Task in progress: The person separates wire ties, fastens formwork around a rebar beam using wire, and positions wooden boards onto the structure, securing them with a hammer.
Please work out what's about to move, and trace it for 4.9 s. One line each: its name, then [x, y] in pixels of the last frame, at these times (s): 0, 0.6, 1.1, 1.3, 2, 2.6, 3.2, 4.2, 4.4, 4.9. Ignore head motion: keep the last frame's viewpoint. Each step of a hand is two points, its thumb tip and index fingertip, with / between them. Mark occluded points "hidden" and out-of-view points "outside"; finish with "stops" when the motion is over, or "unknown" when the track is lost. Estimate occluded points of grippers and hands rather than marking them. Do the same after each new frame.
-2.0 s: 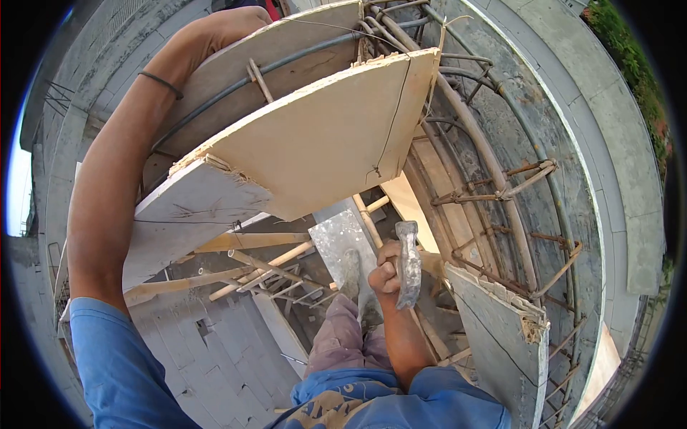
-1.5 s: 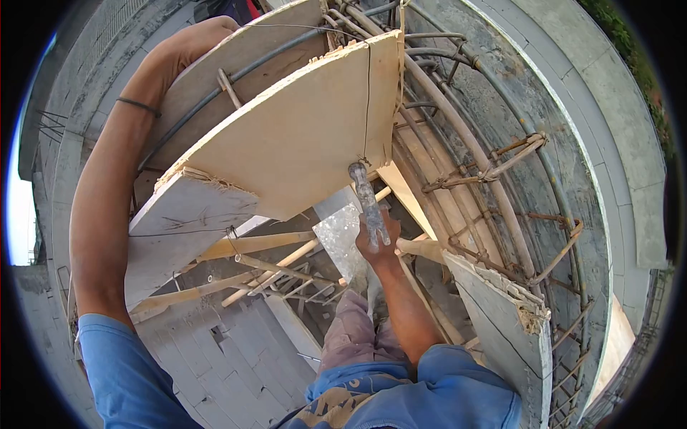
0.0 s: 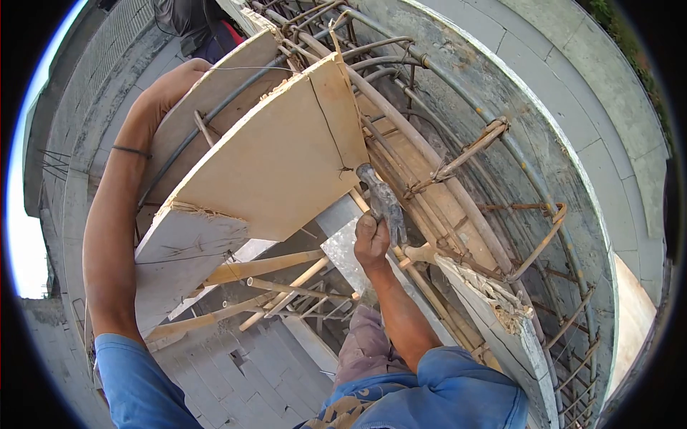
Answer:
metal claw hammer: [383, 204] [382, 218] [381, 205] [385, 237] hidden [538, 14] [533, 6] [542, 14] [538, 11] [543, 19]
thin tie wire: [252, 68] [251, 73] [259, 73] [266, 75] [308, 92] [261, 109] [302, 137] [303, 132] [278, 124] [282, 132]
left hand: [219, 75]/[216, 77] [221, 76]/[216, 79] [220, 75]/[213, 84] [210, 72]/[209, 84] [216, 102]/[220, 90] [237, 110]/[242, 120] [268, 149]/[259, 159] [278, 132]/[266, 140] [264, 121]/[251, 128] [250, 146]/[241, 152]
right hand: [362, 218]/[359, 227] [366, 221]/[358, 232] [373, 220]/[373, 220] [376, 255]/[380, 259] unknown

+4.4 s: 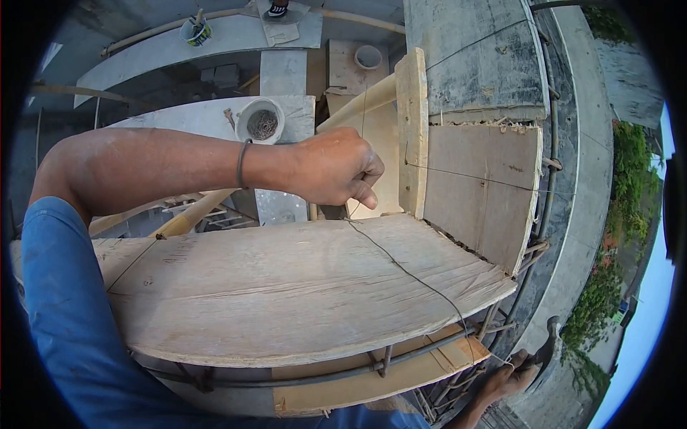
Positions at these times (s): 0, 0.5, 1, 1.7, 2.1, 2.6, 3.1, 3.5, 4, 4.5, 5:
thin tie wire: [399, 266] [393, 273] [398, 270] [416, 244] [412, 260] [400, 265] stops
left hand: [372, 206]/[348, 191] [332, 217]/[318, 217] [331, 220]/[317, 214] [347, 218]/[332, 218] [364, 212]/[350, 217] [350, 204]/[355, 205] [337, 217]/[335, 214] [334, 218]/[331, 210] [333, 218]/[333, 210] [340, 210]/[343, 208] [353, 201]/[356, 203]
right hand: [527, 349]/[517, 357] [525, 348]/[518, 355] [527, 346]/[520, 350] [518, 347]/[520, 347] [525, 347]/[527, 344] [526, 348]/[522, 350] [527, 347]/[517, 356] [526, 347]/[518, 353] [527, 346]/[520, 350] stops

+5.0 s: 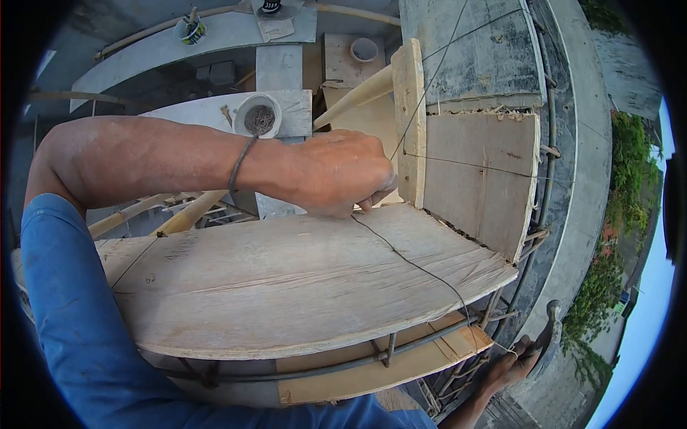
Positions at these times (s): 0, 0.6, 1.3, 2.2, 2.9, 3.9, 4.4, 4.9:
metal claw hammer: [547, 337] [548, 335] [546, 335] [531, 336] [527, 340] [534, 335] [534, 339] [536, 340]
thin tie wire: [400, 255] [401, 257] [400, 252] [434, 269] [438, 290] [475, 340] stops
left hand: [352, 191]/[356, 194] [335, 210]/[330, 204] [343, 205]/[347, 200] [362, 192]/[366, 146] [359, 209]/[357, 204] [317, 200]/[326, 207] unknown
right hand: [529, 337]/[526, 336] [531, 333]/[525, 337] [529, 336]/[536, 330] [522, 339]/[520, 354] [526, 343]/[525, 355] [526, 343]/[528, 346] [523, 348]/[525, 346] [525, 346]/[524, 339]

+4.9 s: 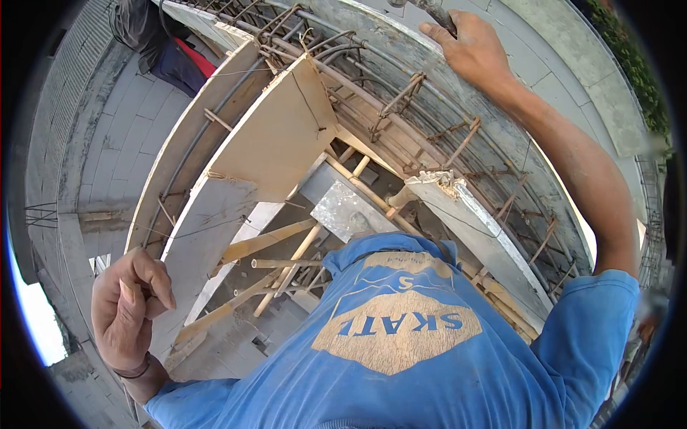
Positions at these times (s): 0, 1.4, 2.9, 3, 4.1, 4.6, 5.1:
metal claw hammer: [432, 11] [602, 332] hidden hidden [611, 309] stops
left hand: [117, 274]/[160, 277] [471, 84]/[462, 94] unknown
right hand: [424, 24]/[444, 30] [604, 333]/[608, 327] unknown

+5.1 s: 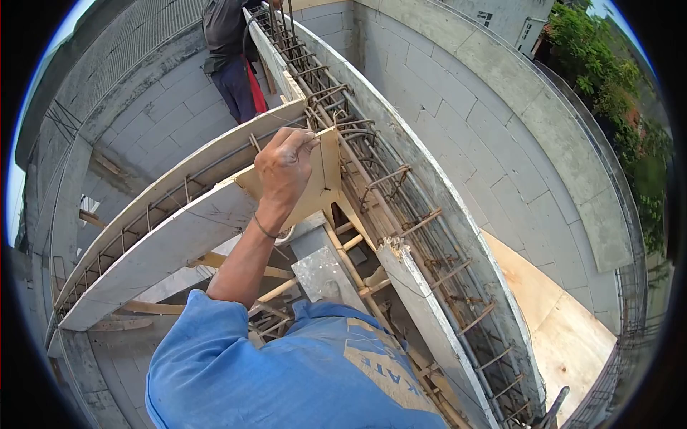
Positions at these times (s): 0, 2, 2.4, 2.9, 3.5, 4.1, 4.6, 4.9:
metal claw hammer: [555, 408] hidden hidden hidden outside outside outside outside
small nail: hidden hidden hidden hidden hidden [532, 382] [523, 382] [522, 348]

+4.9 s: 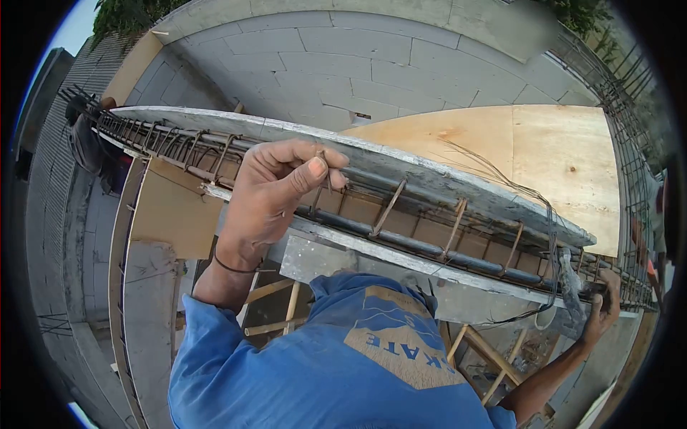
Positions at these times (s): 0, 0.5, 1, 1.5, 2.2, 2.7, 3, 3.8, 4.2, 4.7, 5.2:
metal claw hammer: [573, 293] [373, 357] hidden hidden hidden hidden hidden hidden hidden hidden hidden
left hand: [318, 158]/[337, 159] [280, 274]/[299, 284] [284, 287]/[288, 289] [308, 330]/[310, 324] [313, 358]/[312, 354] [226, 301]/[216, 325] [217, 296]/[208, 319] stops
right hand: [598, 291]/[605, 272] [335, 391]/[332, 366] [283, 305]/[285, 298] [349, 260]/[353, 268] [329, 289]/[334, 292] [303, 233]/[309, 233] [300, 248]/[301, 245] [241, 252]/[238, 240] [261, 249]/[261, 234] [326, 274]/[318, 263] [323, 274]/[317, 264]

